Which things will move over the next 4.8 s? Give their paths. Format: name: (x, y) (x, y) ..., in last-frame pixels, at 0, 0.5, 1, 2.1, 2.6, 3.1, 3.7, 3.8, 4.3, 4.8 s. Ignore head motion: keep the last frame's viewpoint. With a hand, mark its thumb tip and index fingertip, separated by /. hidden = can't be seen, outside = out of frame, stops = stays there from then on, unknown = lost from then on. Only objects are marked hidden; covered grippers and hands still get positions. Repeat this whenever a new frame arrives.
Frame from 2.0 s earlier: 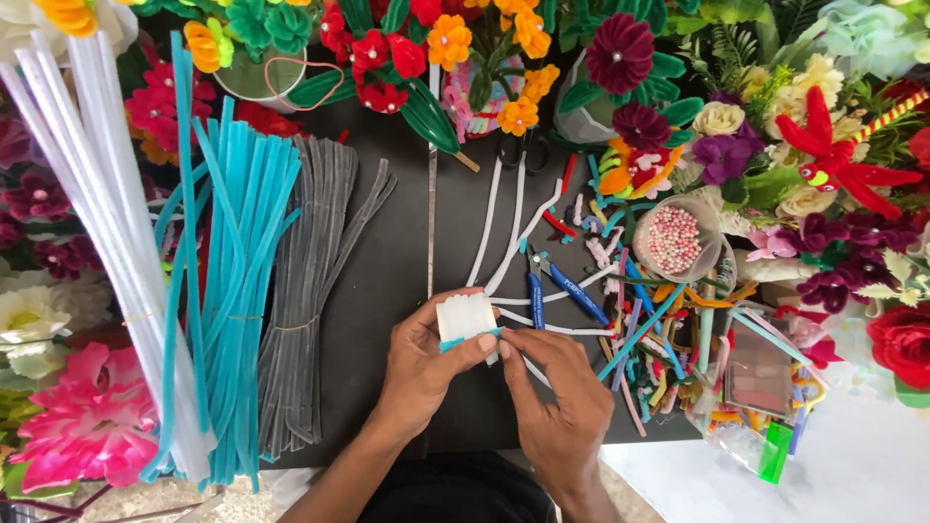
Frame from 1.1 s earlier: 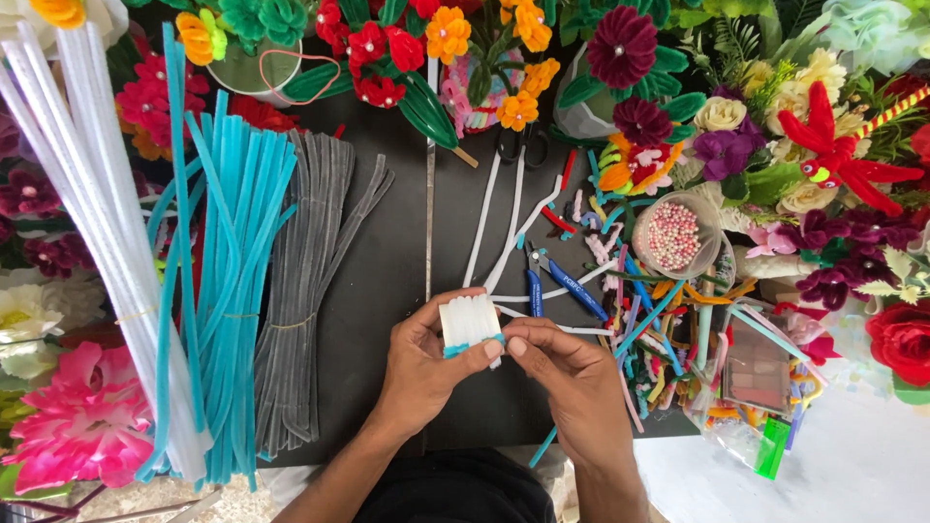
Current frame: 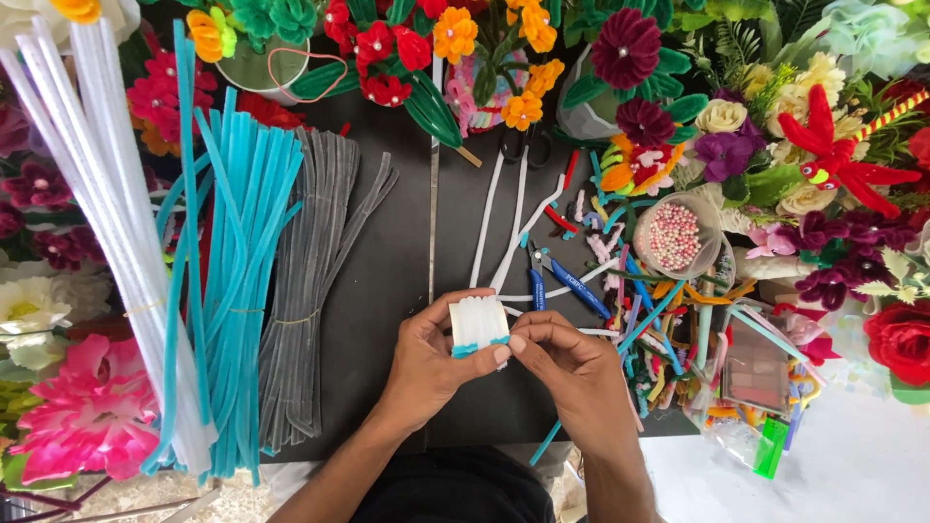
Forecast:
tape roll with woven white and teal pipe cleaners: (480, 325) (475, 332) (473, 336) (474, 339) (472, 346) (471, 365) (439, 385) (430, 386) (418, 404) (364, 471)
left hand: (506, 352)/(495, 301) (505, 372)/(494, 304) (502, 378)/(496, 310) (500, 376)/(498, 316) (500, 382)/(500, 318) (497, 410)/(503, 332) (471, 452)/(474, 346) (470, 459)/(468, 346) (460, 490)/(463, 365) outside/(414, 416)
right hand: (515, 343)/(505, 344) (512, 346)/(502, 346) (504, 351)/(498, 357) (504, 376)/(494, 358) (499, 364)/(485, 328) (489, 399)/(472, 356) (521, 396)/(518, 330) (516, 387)/(509, 331) (507, 340)/(497, 327) (534, 368)/(548, 317)

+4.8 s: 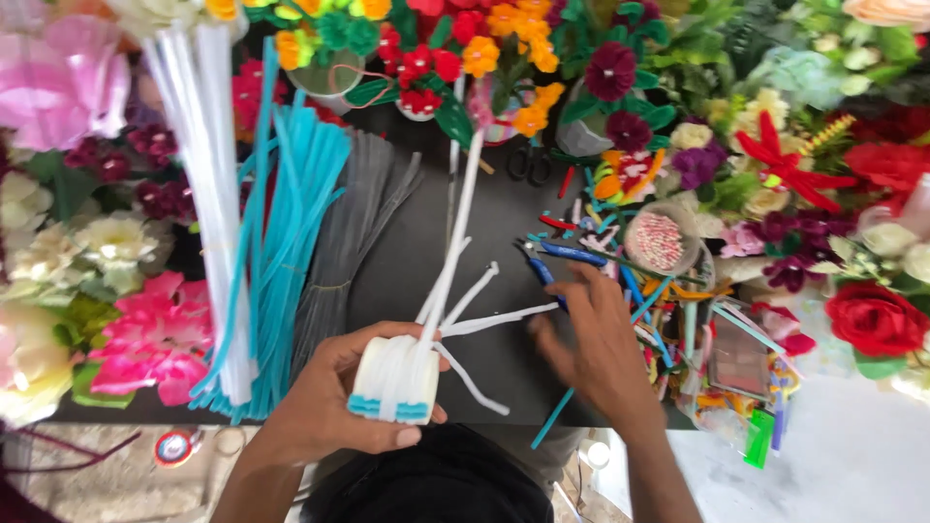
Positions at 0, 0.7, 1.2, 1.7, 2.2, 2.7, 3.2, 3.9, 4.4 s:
tape roll with woven white and teal pipe cleaners: (395, 379) (411, 399) (423, 396) (448, 392) (472, 343) (470, 294) (484, 278) (482, 287) (484, 293)
left hand: (418, 439)/(437, 342) (419, 473)/(438, 355) (425, 462)/(452, 365) (446, 432)/(481, 358) (478, 394)/(497, 303) (489, 337)/(491, 256) (503, 316)/(505, 260) (500, 323)/(505, 268) (501, 331)/(504, 273)
right hand: (537, 335)/(549, 288) (435, 338)/(422, 318) (431, 311)/(418, 291) (425, 265)/(454, 272) (436, 212)/(469, 222) (471, 219)/(462, 177) (494, 312)/(498, 271) (495, 311)/(491, 275) (575, 374)/(556, 346)

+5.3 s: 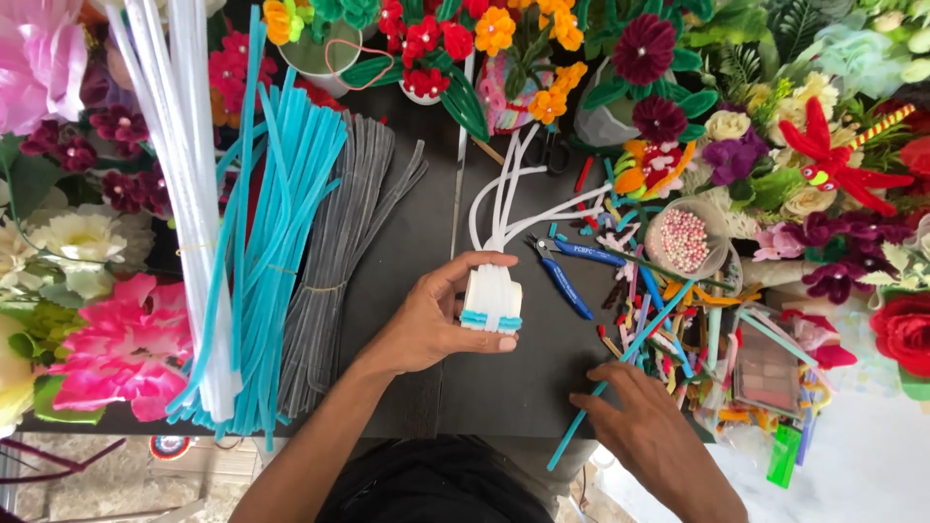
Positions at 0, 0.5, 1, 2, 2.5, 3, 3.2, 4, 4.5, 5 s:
tape roll with woven white and teal pipe cleaners: (493, 301) (494, 296) (492, 300) (491, 310) (499, 345) (478, 367) (479, 376) (483, 371) stops
teal pipe cleaner: (629, 353) (632, 351) (626, 324) (542, 338) (566, 358) (546, 379) (549, 392) (563, 395) (551, 377) (587, 388)
left hand: (510, 344)/(515, 266) (511, 344)/(517, 267) (510, 346)/(517, 265) (512, 349)/(488, 230) (517, 389)/(519, 321) (503, 418)/(499, 352) (501, 426)/(498, 336) (500, 421)/(496, 309) (504, 417)/(504, 316) (506, 421)/(508, 330)
right hand: (596, 420)/(577, 398) (586, 404)/(579, 390) (599, 323)/(595, 315) (512, 319)/(510, 290) (539, 324)/(539, 310) (497, 342)/(509, 335) (499, 352)/(511, 338) (515, 353)/(510, 334) (547, 379)/(533, 341) (533, 367)/(521, 348)

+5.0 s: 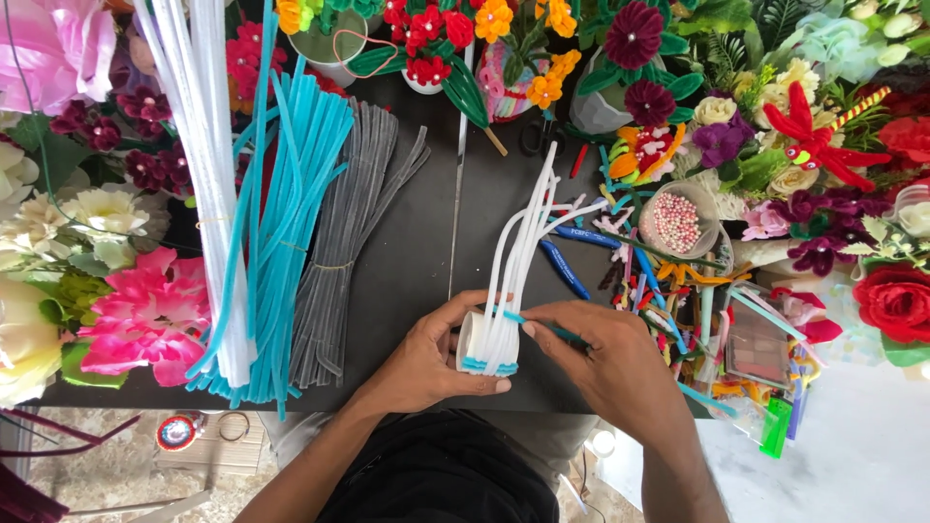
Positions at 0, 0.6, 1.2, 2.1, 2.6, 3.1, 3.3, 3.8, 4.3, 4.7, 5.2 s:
tape roll with woven white and teal pipe cleaners: (488, 343) (490, 345) (491, 345) (488, 332) (484, 328) (478, 323) (478, 324) (479, 324) (481, 329) stops
teal pipe cleaner: (581, 341) (573, 346) (577, 345) (560, 349) (547, 344) (552, 286) (531, 308) (514, 303) (511, 312) (508, 317) (509, 321)
left hand: (507, 387)/(507, 303) (508, 390)/(514, 311) (508, 393)/(514, 313) (501, 380)/(501, 299) (498, 371)/(496, 290) (497, 366)/(494, 296) (497, 365)/(495, 295) (497, 367)/(495, 299) (498, 370)/(500, 304) (498, 373)/(503, 297) (496, 378)/(506, 304)
right hand: (532, 332)/(520, 317) (515, 333)/(496, 318) (521, 335)/(505, 324) (523, 296)/(513, 299) (508, 287)/(510, 299) (558, 293)/(533, 324) (535, 319)/(522, 308) (518, 312)/(513, 308) (520, 322)/(509, 310) (515, 322)/(506, 312) (516, 328)/(506, 322)

